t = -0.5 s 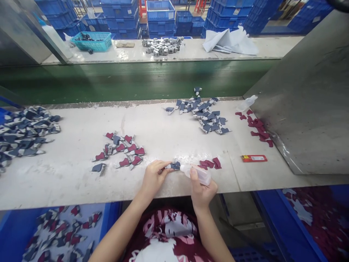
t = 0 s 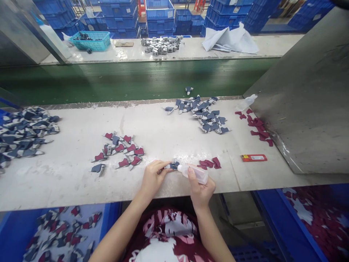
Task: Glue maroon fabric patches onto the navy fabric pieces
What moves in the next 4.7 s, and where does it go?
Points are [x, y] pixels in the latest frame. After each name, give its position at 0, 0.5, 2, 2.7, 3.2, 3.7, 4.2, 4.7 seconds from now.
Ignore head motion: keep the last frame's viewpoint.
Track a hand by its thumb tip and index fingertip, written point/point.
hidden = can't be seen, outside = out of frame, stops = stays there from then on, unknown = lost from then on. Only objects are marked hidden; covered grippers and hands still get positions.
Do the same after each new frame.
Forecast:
navy and grey fabric piece: [173, 166] [174, 166] [173, 167] [173, 167] [173, 169] [171, 175] [169, 175] [173, 180]
translucent glue bottle: [196, 173] [197, 174] [189, 161] stops
maroon fabric patch: [216, 162] [216, 162] hidden [212, 163] [180, 178] [173, 176] [173, 172] [177, 182]
navy and grey fabric piece: [189, 90] [189, 90] [164, 90] hidden hidden hidden hidden hidden
left hand: [171, 167]/[173, 163] [171, 167]/[173, 164] [159, 92]/[161, 91] [171, 168]/[168, 155] [169, 174]/[171, 169] [171, 180]/[171, 173] [173, 178]/[172, 172] [175, 185]/[175, 179]
right hand: [188, 169]/[187, 167] [191, 168]/[188, 169] [217, 156]/[216, 152] [215, 161]/[217, 160] [185, 178]/[183, 178] [176, 176]/[176, 176] [176, 176]/[172, 174] [178, 180]/[175, 175]

